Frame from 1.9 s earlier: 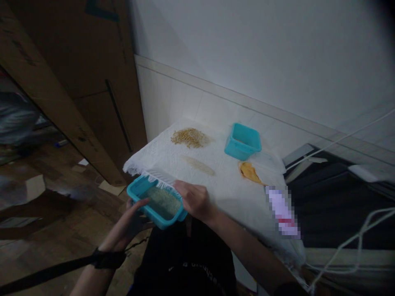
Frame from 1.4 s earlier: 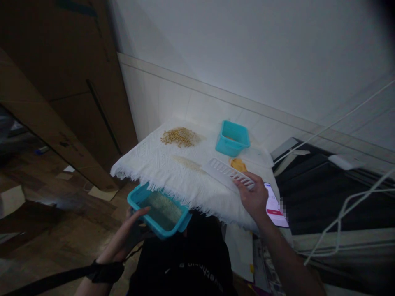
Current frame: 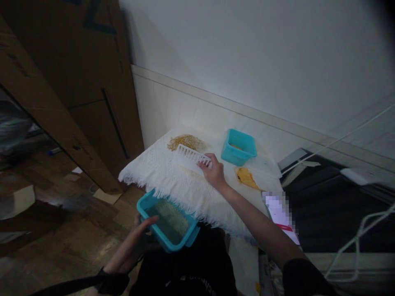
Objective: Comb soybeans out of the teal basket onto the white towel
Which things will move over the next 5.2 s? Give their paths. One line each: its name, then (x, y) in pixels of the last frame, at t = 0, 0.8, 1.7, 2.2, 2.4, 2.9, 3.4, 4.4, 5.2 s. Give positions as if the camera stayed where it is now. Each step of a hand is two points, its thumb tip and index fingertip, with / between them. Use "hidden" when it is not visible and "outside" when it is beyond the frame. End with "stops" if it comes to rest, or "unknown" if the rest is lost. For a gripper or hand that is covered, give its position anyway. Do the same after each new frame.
teal plastic basket with pale grains: (168, 220) (172, 223) (180, 228) (181, 227) (180, 227) (179, 226) (175, 223) (170, 221) (167, 218)
white slotted plastic comb: (193, 160) (203, 171) (215, 184) (208, 189) (225, 195) (218, 225) (215, 212) (212, 195) (209, 183)
left hand: (159, 213)/(153, 207) (163, 215)/(155, 208) (173, 222)/(163, 208) (171, 222)/(165, 211) (171, 219)/(165, 210) (171, 218)/(165, 209) (167, 215)/(161, 209) (163, 214)/(158, 211) (161, 213)/(156, 209)
right hand: (197, 163)/(201, 158) (211, 175)/(212, 172) (225, 192)/(226, 190) (221, 195)/(219, 194) (234, 200)/(233, 200) (233, 230)/(223, 228) (229, 217)/(219, 216) (225, 201)/(222, 200) (220, 191)/(218, 188)

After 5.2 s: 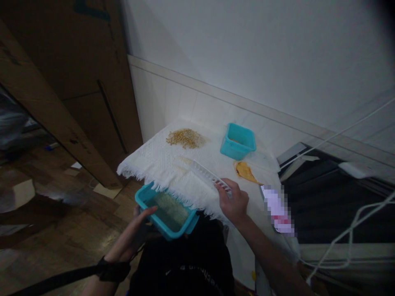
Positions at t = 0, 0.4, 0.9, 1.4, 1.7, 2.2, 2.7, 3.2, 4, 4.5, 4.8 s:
teal plastic basket with pale grains: (166, 210) (163, 209) (162, 208) (158, 207) (157, 207) (156, 206) (156, 206) (155, 206) (174, 220) (179, 220) (180, 220)
white slotted plastic comb: (207, 176) (199, 186) (200, 170) (186, 195) (186, 162) (182, 167) (175, 177) (164, 194) (232, 173) (229, 175) (222, 183)
left hand: (160, 205)/(154, 202) (155, 205)/(150, 199) (155, 205)/(150, 200) (151, 203)/(145, 199) (149, 202)/(144, 197) (146, 201)/(142, 197) (147, 203)/(140, 202) (149, 202)/(142, 199) (167, 210)/(159, 203) (172, 211)/(163, 203) (173, 211)/(164, 204)
right hand: (218, 183)/(217, 181) (210, 191)/(207, 191) (208, 173)/(207, 171) (199, 196)/(196, 195) (195, 168)/(192, 165) (191, 171)/(189, 169) (185, 182)/(180, 180) (185, 202)/(175, 201) (239, 175)/(241, 176) (239, 179)/(239, 177) (232, 190)/(230, 189)

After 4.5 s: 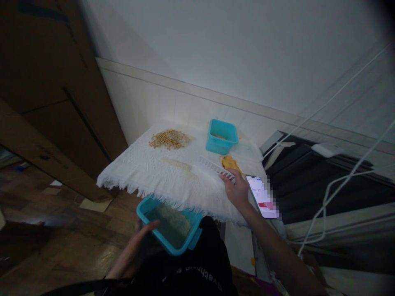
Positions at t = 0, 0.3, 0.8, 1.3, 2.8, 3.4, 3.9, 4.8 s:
teal plastic basket with pale grains: (170, 224) (170, 224) (169, 224) (168, 224) (167, 222) (165, 220) (162, 220) (162, 221)
white slotted plastic comb: (214, 171) (207, 181) (201, 175) (194, 181) (203, 209) (195, 208) (176, 206) (200, 165)
left hand: (160, 217)/(152, 210) (160, 217)/(153, 210) (158, 216)/(151, 212) (158, 216)/(152, 209) (156, 216)/(152, 213) (154, 218)/(150, 215) (152, 214)/(146, 211) (150, 215)/(147, 210)
right hand: (223, 174)/(224, 172) (217, 186)/(216, 185) (210, 177)/(209, 177) (204, 184)/(203, 183) (215, 210)/(208, 209) (209, 210)/(199, 210) (199, 213)/(187, 216) (205, 167)/(208, 165)

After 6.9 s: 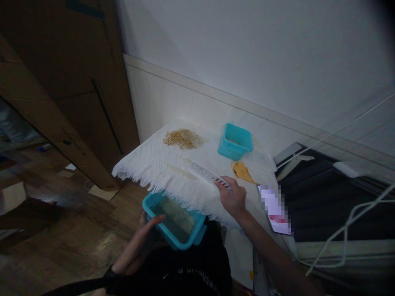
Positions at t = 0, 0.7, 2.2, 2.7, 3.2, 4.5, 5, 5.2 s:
teal plastic basket with pale grains: (174, 220) (174, 218) (165, 214) (163, 214) (162, 213) (156, 210) (151, 209) (149, 207)
white slotted plastic comb: (207, 176) (210, 201) (183, 207) (187, 191) (200, 177) (175, 200) (174, 166) (162, 185)
left hand: (164, 214)/(158, 209) (165, 210)/(159, 203) (155, 210)/(150, 207) (153, 209)/(147, 205) (155, 208)/(148, 203) (146, 207)/(141, 202) (142, 205)/(138, 201) (141, 205)/(136, 201)
right hand: (218, 181)/(218, 180) (223, 208)/(215, 206) (209, 220)/(197, 220) (201, 194)/(194, 193) (210, 181)/(207, 179) (197, 207)/(188, 206) (184, 172)/(179, 171) (180, 191)/(172, 190)

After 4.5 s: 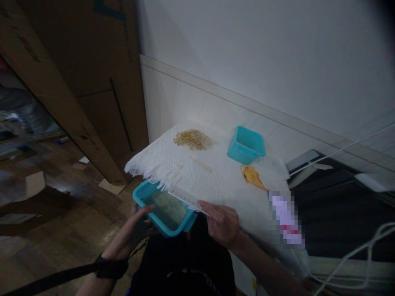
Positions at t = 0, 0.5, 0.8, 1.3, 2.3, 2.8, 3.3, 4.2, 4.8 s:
teal plastic basket with pale grains: (164, 208) (160, 206) (158, 205) (161, 207) (166, 211) (167, 212) stops
white slotted plastic comb: (186, 200) (185, 166) (173, 184) (174, 173) (206, 153) (197, 159) (214, 160) (190, 156) (189, 158)
right hand: (207, 208)/(199, 207) (194, 173)/(190, 171) (191, 192)/(183, 190) (189, 182)/(182, 179) (214, 155)/(214, 152) (205, 164)/(203, 161) (221, 165)/(218, 162) (199, 159)/(196, 152) (194, 166)/(197, 169)

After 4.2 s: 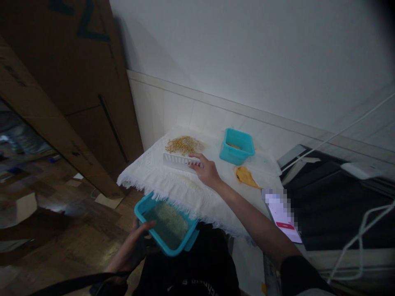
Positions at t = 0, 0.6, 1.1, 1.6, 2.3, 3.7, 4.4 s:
white slotted plastic comb: (181, 163) (178, 166) (189, 178) (210, 169) (189, 185) (210, 222) (205, 216)
right hand: (190, 165)/(187, 159) (184, 173)/(187, 175) (194, 177)/(198, 180) (215, 174)/(219, 178) (196, 187)/(190, 186) (228, 226)/(215, 221) (221, 221)/(209, 217)

